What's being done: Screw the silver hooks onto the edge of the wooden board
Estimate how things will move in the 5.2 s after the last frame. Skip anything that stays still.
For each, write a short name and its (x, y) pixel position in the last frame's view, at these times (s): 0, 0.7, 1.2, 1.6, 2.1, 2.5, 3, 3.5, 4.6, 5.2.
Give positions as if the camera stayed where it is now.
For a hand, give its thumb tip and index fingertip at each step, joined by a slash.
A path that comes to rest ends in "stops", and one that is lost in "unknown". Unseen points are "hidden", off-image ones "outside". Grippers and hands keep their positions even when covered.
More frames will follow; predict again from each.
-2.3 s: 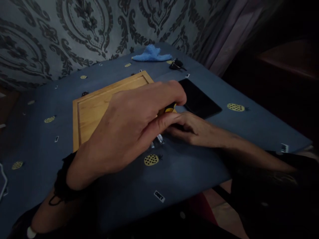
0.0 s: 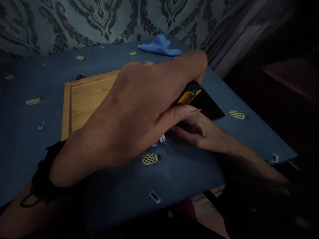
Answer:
yellow and black screwdriver: (187, 97) (187, 97) (190, 98) (190, 98) (185, 98) (183, 104) (190, 99) (187, 98) (176, 99) (178, 91)
left hand: (204, 108)/(197, 102) (204, 104)/(199, 102) (202, 104)/(197, 98) (199, 107)/(196, 100) (202, 109)/(192, 95) (182, 111)/(193, 108) (186, 103)/(190, 98) (192, 108)/(188, 94) (179, 101)/(187, 99) (195, 96)/(181, 91)
right hand: (169, 129)/(157, 123) (168, 130)/(157, 126) (169, 128)/(158, 125) (169, 129)/(159, 125) (169, 129)/(159, 126) (168, 132)/(157, 127) (168, 130)/(157, 127) (170, 142)/(155, 128) (164, 145)/(153, 120) (164, 145)/(153, 119)

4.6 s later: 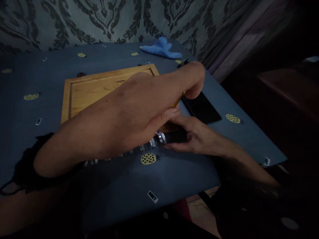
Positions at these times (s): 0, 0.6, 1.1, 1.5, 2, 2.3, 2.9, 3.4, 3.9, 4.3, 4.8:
yellow and black screwdriver: (178, 100) (180, 93) (179, 91) (177, 95) (170, 93) (172, 95) (178, 99) (180, 100) (180, 99) (165, 75) (175, 95)
left hand: (181, 102)/(188, 101) (196, 99)/(183, 93) (192, 99)/(187, 88) (187, 103)/(179, 98) (186, 95)/(176, 88) (189, 99)/(179, 92) (198, 107)/(183, 100) (192, 107)/(183, 101) (194, 105)/(184, 100) (190, 80)/(174, 76) (191, 100)/(178, 98)
right hand: (163, 146)/(152, 120) (163, 145)/(153, 120) (163, 146)/(152, 119) (163, 145)/(153, 119) (177, 122)/(164, 104) (176, 124)/(162, 107) (175, 125)/(161, 115) (177, 124)/(162, 109) (176, 123)/(162, 108) (177, 119)/(167, 105) (177, 118)/(167, 109)

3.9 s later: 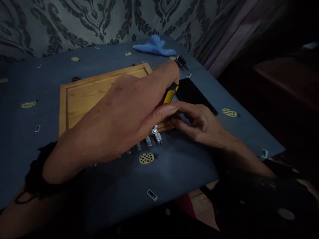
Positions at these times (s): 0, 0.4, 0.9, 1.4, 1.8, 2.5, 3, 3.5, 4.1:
yellow and black screwdriver: (168, 99) (149, 78) (162, 96) (166, 98) (159, 100) (164, 100) (126, 91) (118, 105) (88, 118)
left hand: (181, 104)/(172, 100) (172, 82)/(158, 78) (176, 100)/(166, 98) (180, 103)/(169, 102) (169, 107)/(166, 100) (178, 106)/(167, 101) (144, 96)/(135, 91) (133, 108)/(127, 103) (86, 117)/(83, 116)
right hand: (171, 121)/(155, 108) (171, 118)/(160, 104) (171, 116)/(160, 108) (173, 117)/(159, 107) (190, 125)/(178, 118) (201, 122)/(189, 116) (201, 121)/(189, 115) (199, 122)/(187, 114) (210, 111)/(200, 104)

